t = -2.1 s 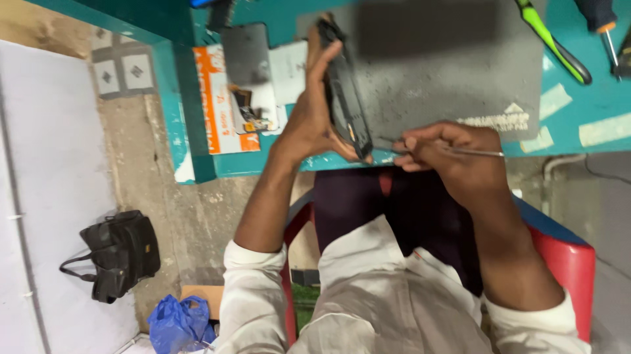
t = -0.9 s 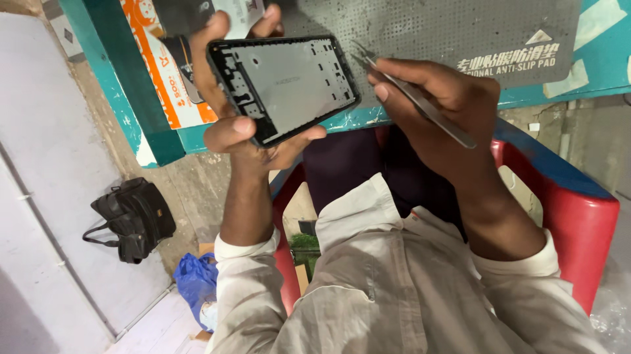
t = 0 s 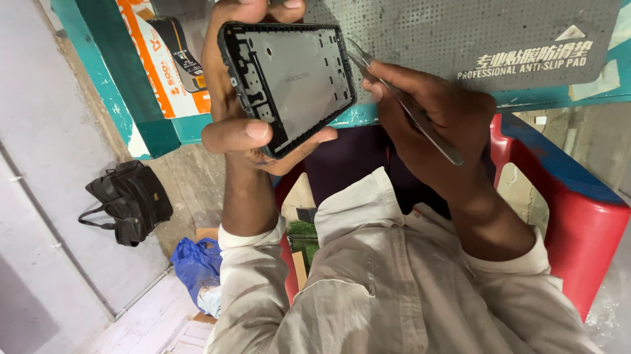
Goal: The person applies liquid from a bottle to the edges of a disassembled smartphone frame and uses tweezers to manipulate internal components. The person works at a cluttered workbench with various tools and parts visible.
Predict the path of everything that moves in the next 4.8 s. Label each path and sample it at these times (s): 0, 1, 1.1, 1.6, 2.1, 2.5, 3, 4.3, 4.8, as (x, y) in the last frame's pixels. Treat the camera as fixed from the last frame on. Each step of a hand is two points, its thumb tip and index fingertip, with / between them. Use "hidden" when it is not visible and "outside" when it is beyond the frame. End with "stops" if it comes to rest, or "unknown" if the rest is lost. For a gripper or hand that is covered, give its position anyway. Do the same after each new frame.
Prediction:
black smartphone frame: (290, 85) (262, 83) (264, 84) (264, 83) (274, 89) (281, 83) (277, 75) (278, 71) (278, 68)
metal tweezers: (406, 104) (398, 114) (398, 117) (398, 114) (393, 114) (400, 107) (404, 83) (407, 85) (401, 87)
left hand: (345, 127)/(261, 126) (304, 129)/(205, 111) (301, 129)/(203, 111) (309, 126)/(213, 112) (284, 133)/(225, 45) (329, 138)/(256, 112) (311, 120)/(246, 32) (290, 118)/(247, 11) (293, 120)/(254, 17)
right hand: (374, 85)/(381, 66) (373, 94)/(377, 70) (373, 95)/(377, 71) (373, 93)/(375, 69) (367, 85)/(369, 60) (376, 86)/(373, 64) (377, 67)/(373, 37) (380, 70)/(378, 46) (372, 66)/(370, 50)

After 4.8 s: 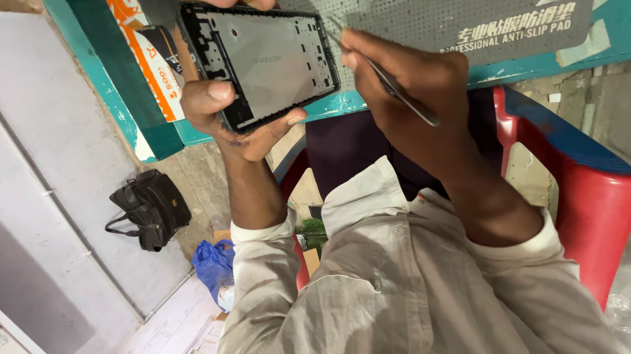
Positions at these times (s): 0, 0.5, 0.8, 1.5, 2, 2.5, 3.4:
metal tweezers: (383, 75) (382, 61) (386, 56) (399, 57) (405, 67) (398, 74) (392, 83)
left hand: (281, 115)/(236, 18) (310, 115)/(239, 84) (308, 112)/(241, 82) (315, 127)/(238, 95) (322, 124)/(257, 85) (314, 123)/(239, 87) (291, 114)/(213, 45)
right hand: (353, 57)/(349, 40) (346, 41)/(343, 18) (352, 41)/(345, 20) (357, 39)/(353, 19) (368, 48)/(362, 29) (362, 55)/(358, 38) (357, 59)/(350, 42)

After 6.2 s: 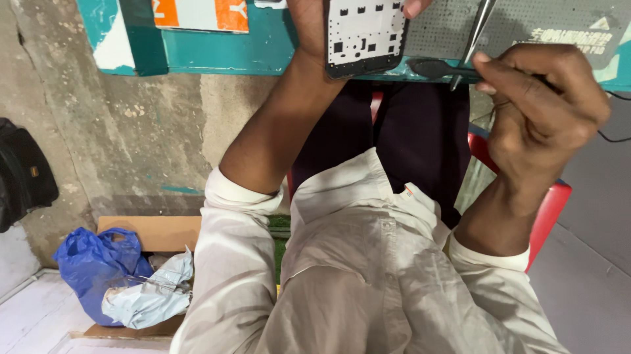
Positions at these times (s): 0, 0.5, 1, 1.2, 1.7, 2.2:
black smartphone frame: hidden hidden hidden (363, 34) (356, 31) (356, 12)
green and black brush: (471, 75) (456, 82) (432, 95) (397, 105) (365, 104) (367, 83)
right hand: (499, 82)/(473, 63) (474, 87)/(454, 66) (446, 108)/(437, 88) (412, 110)/(402, 91) (383, 110)/(373, 92) (381, 87)/(375, 67)

